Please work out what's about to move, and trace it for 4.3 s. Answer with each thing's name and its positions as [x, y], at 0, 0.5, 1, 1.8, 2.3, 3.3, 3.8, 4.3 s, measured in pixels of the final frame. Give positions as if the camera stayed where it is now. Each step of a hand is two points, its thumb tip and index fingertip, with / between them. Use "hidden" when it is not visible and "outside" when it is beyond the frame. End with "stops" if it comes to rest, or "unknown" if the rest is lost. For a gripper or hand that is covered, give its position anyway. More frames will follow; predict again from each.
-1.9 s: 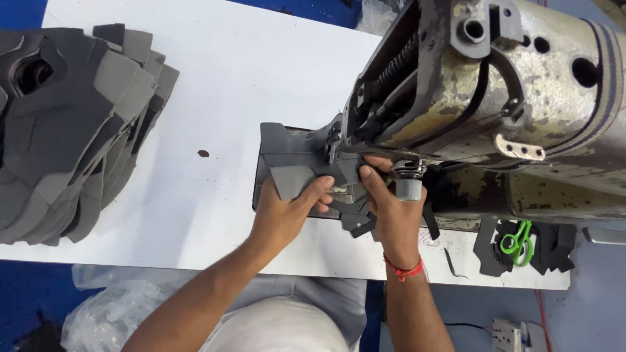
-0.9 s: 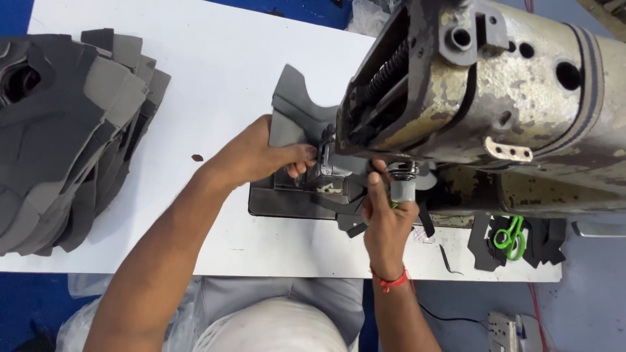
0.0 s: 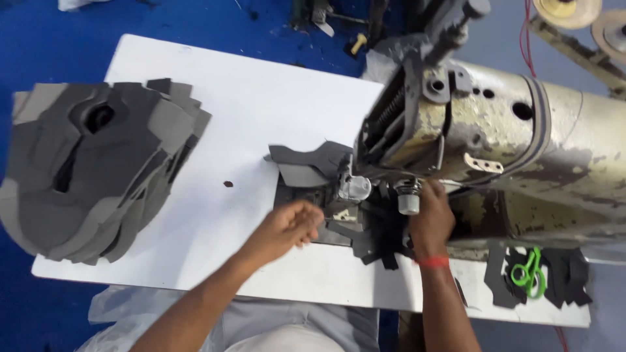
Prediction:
grey and black shoe upper: [88, 161] [88, 161] [88, 161] [110, 152] [58, 163] [344, 262] [334, 265] [333, 264]
black Y-shaped fabric piece: hidden [341, 250] [306, 279] [313, 303] [285, 305] [335, 237] [329, 247] [328, 242]
green-handled thread snips: [400, 251] [384, 265] [363, 282] [357, 306] [328, 317] [483, 334] [373, 287] [364, 283]
left hand: [318, 217]/[320, 218] [333, 257]/[337, 246] [288, 279]/[300, 269] [81, 175]/[30, 173] [17, 166]/outside [334, 262]/[318, 231] [330, 274]/[318, 234] [319, 260]/[319, 244]
right hand: [419, 195]/[417, 183] [342, 286]/[339, 272] [334, 283]/[351, 245] [342, 303]/[333, 298] [308, 322]/[301, 320] [479, 307]/[490, 294] [346, 277]/[348, 260] [339, 275]/[341, 259]

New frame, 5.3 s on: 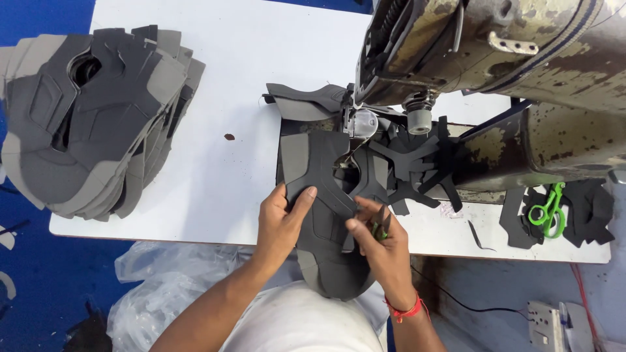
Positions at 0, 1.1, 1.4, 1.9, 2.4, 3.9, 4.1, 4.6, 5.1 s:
grey and black shoe upper: [335, 210] [330, 212] [331, 212] [334, 215] [345, 216] [355, 217] [349, 207] [347, 199] [353, 197]
black Y-shaped fabric piece: [323, 181] [315, 179] [315, 179] [320, 183] [333, 189] [354, 189] [352, 178] [351, 169] [357, 163]
green-handled thread snips: [380, 223] [381, 218] [381, 218] [383, 219] [391, 219] [403, 235] [401, 222] [398, 211] [406, 197]
left hand: [312, 189]/[314, 189] [316, 193]/[311, 185] [315, 192]/[310, 185] [322, 199]/[317, 189] [335, 207]/[329, 194] [347, 164]/[342, 162] [347, 146]/[341, 147] [345, 136]/[343, 136] [347, 152]/[337, 139]
right hand: [351, 222]/[356, 202] [359, 215]/[348, 208] [359, 215]/[347, 209] [357, 214]/[348, 206] [358, 217]/[357, 211] [372, 225]/[376, 217] [369, 214]/[370, 205] [367, 204]/[367, 198] [373, 193]/[373, 186]

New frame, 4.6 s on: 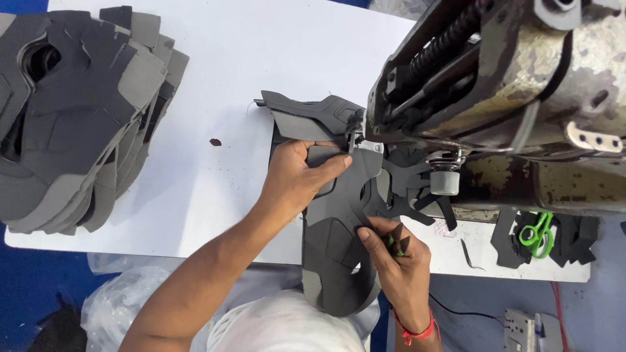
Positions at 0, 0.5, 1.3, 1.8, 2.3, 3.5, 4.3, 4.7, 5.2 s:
grey and black shoe upper: [313, 114] [313, 114] [313, 114] [313, 114] [313, 114] [313, 114] [313, 114] [313, 114] [332, 34]
grey and black shoe upper: [342, 227] [349, 227] [346, 208] [311, 189] [309, 203] [313, 179] [360, 181] [357, 178] [353, 168]
black Y-shaped fabric piece: [349, 194] [357, 191] [353, 164] [355, 157] [348, 158] [361, 115] [334, 105] [326, 101] [299, 112]
green-handled thread snips: [396, 242] [406, 229] [405, 191] [392, 183] [392, 182] [389, 182] [423, 255] [425, 247] [445, 227]
left hand: [346, 160]/[343, 156] [347, 183]/[336, 164] [339, 155]/[333, 144] [351, 125]/[349, 115] [353, 163]/[331, 134] [349, 151]/[349, 110] [340, 141]/[323, 114] [278, 41]/[277, 48] [280, 67]/[298, 89]
right hand: [363, 231]/[364, 223] [371, 222]/[371, 212] [370, 188]/[371, 187] [361, 176]/[355, 189] [361, 174]/[356, 187] [365, 163]/[352, 180] [391, 233]/[454, 198] [394, 227]/[459, 189] [411, 210]/[459, 173]

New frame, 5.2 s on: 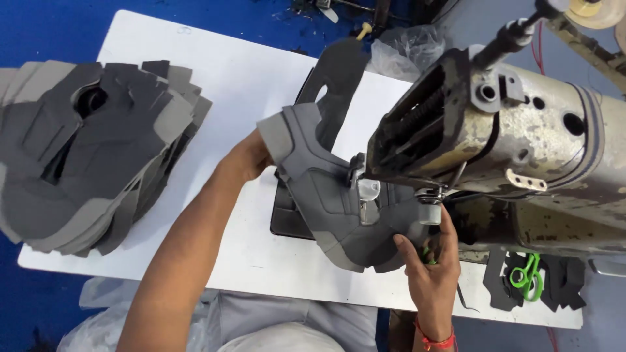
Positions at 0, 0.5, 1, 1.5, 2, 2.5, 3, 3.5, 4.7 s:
grey and black shoe upper: [331, 93] [244, 69] [204, 104] [275, 53] hidden hidden hidden hidden hidden
grey and black shoe upper: [347, 200] [346, 201] [390, 223] [354, 226] [354, 205] [354, 197] [352, 198] [353, 192] [351, 199]
black Y-shaped fabric piece: [303, 152] [292, 166] [292, 166] [292, 166] [364, 215] [363, 211] [362, 210] [362, 205] [356, 206]
green-handled thread snips: [428, 254] [377, 233] [301, 201] [302, 291] [397, 242] [399, 231] [401, 219] [407, 223] [398, 213]
left hand: [287, 116]/[301, 134] [254, 101]/[243, 89] [253, 169]/[218, 151] [286, 132]/[273, 89] [351, 202]/[350, 183] [353, 207]/[344, 172] [356, 197]/[341, 160] [348, 240]/[335, 162] [345, 204]/[341, 165]
right hand: [398, 238]/[438, 206] [450, 250]/[445, 231] [273, 199]/[305, 184] [269, 302]/[289, 251] [371, 232]/[387, 200] [372, 223]/[387, 194] [377, 213]/[386, 190] [387, 212]/[388, 189] [373, 213]/[379, 202]

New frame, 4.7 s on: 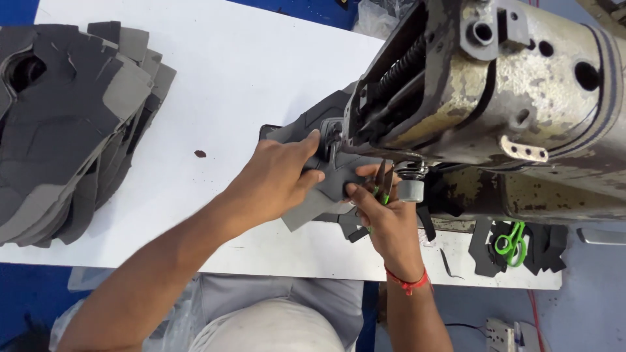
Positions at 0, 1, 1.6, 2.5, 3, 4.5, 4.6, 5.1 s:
grey and black shoe upper: [328, 171] [328, 157] [330, 156] [319, 131] [305, 125] stops
black Y-shaped fabric piece: [335, 178] [315, 139] [307, 129] [305, 123] [302, 119] stops
green-handled thread snips: [380, 186] [373, 194] [391, 201] hidden hidden [340, 252] stops
left hand: [322, 177]/[318, 133] [316, 202]/[305, 148] [325, 167]/[321, 133] [327, 160]/[318, 117] [323, 176]/[318, 133] [294, 257]/[287, 255] stops
right hand: [353, 186]/[360, 174] [348, 180]/[349, 178] [362, 186]/[372, 165] [409, 146]/[418, 125] [434, 94]/[417, 79] [316, 252]/[325, 260] [314, 251]/[322, 259] [315, 254]/[318, 256]

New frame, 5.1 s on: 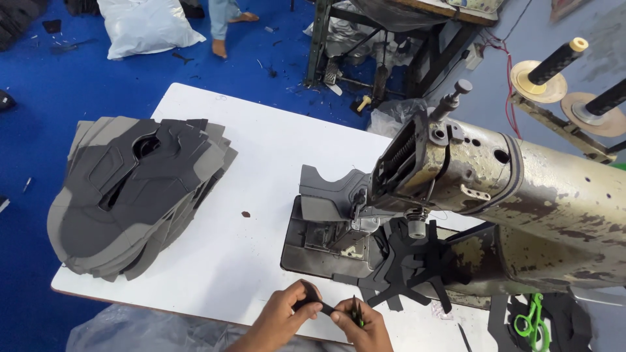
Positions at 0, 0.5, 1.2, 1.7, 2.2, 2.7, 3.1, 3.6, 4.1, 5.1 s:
grey and black shoe upper: [129, 184] [134, 181] [115, 187] [299, 286] [349, 300] [340, 296] [336, 297] [331, 289] stops
black Y-shaped fabric piece: [313, 300] [332, 274] [317, 294] [326, 282] [339, 266] [350, 271] [345, 271] [322, 260] stops
green-handled thread snips: [357, 313] [366, 296] [352, 312] outside [460, 350] [385, 312] [373, 308] [379, 300] [379, 298] [374, 297]
left hand: [319, 308]/[315, 305] [111, 176]/[77, 171] [109, 165]/[72, 165] [253, 303]/[251, 277] [326, 282]/[327, 263] [344, 296]/[334, 268] [339, 292]/[335, 270] [311, 271]/[313, 270] [311, 265]/[308, 274] [322, 273]/[320, 266]
right hand: [335, 313]/[338, 316] [346, 290]/[346, 293] [334, 315]/[331, 314] [331, 344]/[333, 317] [452, 322]/[442, 318] [365, 297]/[365, 280] [354, 295]/[356, 278] [359, 293]/[351, 283] [359, 290]/[351, 280] [351, 290]/[349, 283]

